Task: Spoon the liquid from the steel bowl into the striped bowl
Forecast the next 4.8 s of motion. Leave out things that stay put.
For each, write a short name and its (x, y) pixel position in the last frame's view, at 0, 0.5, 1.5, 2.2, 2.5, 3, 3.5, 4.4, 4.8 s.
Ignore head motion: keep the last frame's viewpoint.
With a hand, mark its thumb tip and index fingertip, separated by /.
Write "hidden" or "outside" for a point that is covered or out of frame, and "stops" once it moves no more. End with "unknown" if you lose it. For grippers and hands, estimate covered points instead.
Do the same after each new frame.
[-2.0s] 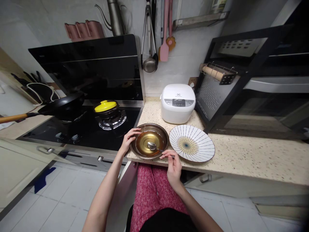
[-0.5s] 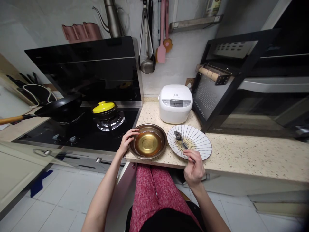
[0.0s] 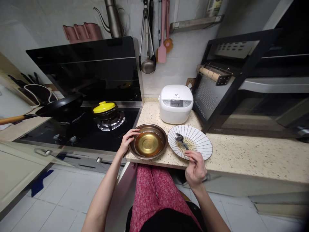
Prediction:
metal spoon: (185, 145) (185, 145) (158, 150) (158, 149) (161, 148) (176, 144) (184, 144) (181, 145) (162, 150)
right hand: (191, 157)/(186, 156) (192, 157)/(187, 156) (166, 155)/(161, 160) (169, 155)/(164, 157) (174, 155)/(168, 157) (191, 153)/(185, 155) (191, 157)/(185, 156) (192, 158)/(186, 157) (171, 157)/(165, 160)

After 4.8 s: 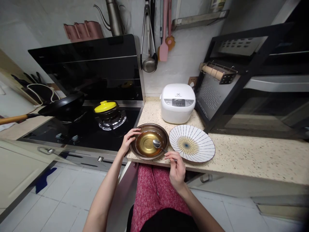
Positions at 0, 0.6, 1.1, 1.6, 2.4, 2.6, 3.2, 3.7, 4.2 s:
metal spoon: (163, 150) (159, 150) (161, 149) (173, 145) (186, 145) (186, 145) (185, 145) (164, 149) (160, 150)
right hand: (173, 157)/(167, 160) (169, 154)/(164, 157) (174, 155)/(168, 157) (188, 153)/(183, 155) (193, 157)/(187, 155) (192, 157)/(186, 155) (194, 159)/(189, 157) (172, 156)/(167, 158) (169, 154)/(164, 155)

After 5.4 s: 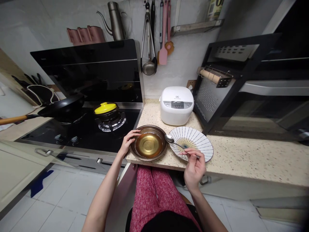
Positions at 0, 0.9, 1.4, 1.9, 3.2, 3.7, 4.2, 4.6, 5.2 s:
metal spoon: (178, 145) (184, 145) (185, 146) (176, 148) (159, 150) stops
right hand: (193, 154)/(189, 154) (190, 158)/(182, 154) (190, 157)/(185, 156) (188, 158)/(182, 158) (166, 155)/(161, 156) (165, 155)/(161, 156) (167, 157)/(162, 158) (168, 157)/(163, 159) (172, 159)/(167, 161)

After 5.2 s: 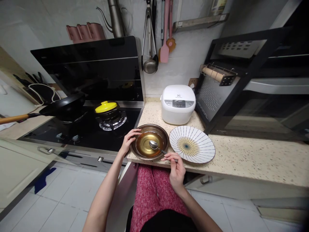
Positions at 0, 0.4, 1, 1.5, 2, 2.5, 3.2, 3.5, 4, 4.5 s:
metal spoon: (162, 151) (177, 146) (184, 144) (175, 147) (161, 150) (159, 150) (160, 149) (160, 149) (173, 145) (187, 144)
right hand: (173, 158)/(168, 161) (191, 157)/(185, 157) (191, 160)/(183, 158) (187, 159)/(181, 158) (170, 155)/(164, 157) (169, 154)/(164, 156) (173, 154)/(168, 156) (174, 155)/(169, 157) (188, 154)/(184, 154) (198, 154)/(192, 154)

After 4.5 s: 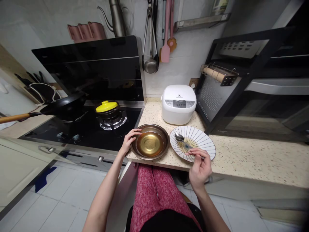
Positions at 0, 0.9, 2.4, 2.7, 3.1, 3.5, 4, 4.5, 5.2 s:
metal spoon: (187, 144) (187, 143) (160, 149) (161, 149) (163, 148) (174, 145) (183, 145) (182, 146) (171, 149)
right hand: (198, 154)/(193, 154) (192, 157)/(185, 153) (170, 154)/(165, 155) (172, 155)/(167, 157) (177, 155)/(171, 157) (188, 154)/(183, 155) (194, 156)/(188, 156) (188, 159)/(181, 157) (182, 159)/(175, 159)

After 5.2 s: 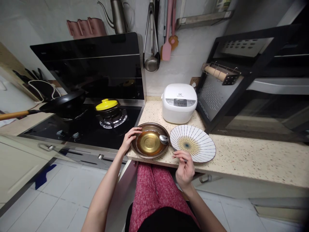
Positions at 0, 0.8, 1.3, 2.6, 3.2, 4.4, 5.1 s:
metal spoon: (171, 148) (160, 148) (159, 148) (184, 144) (186, 143) (162, 149) (159, 149)
right hand: (182, 158)/(176, 158) (170, 153)/(165, 155) (172, 152)/(167, 154) (198, 153)/(192, 153) (192, 157)/(186, 154) (170, 154)/(165, 155) (171, 154)/(166, 155)

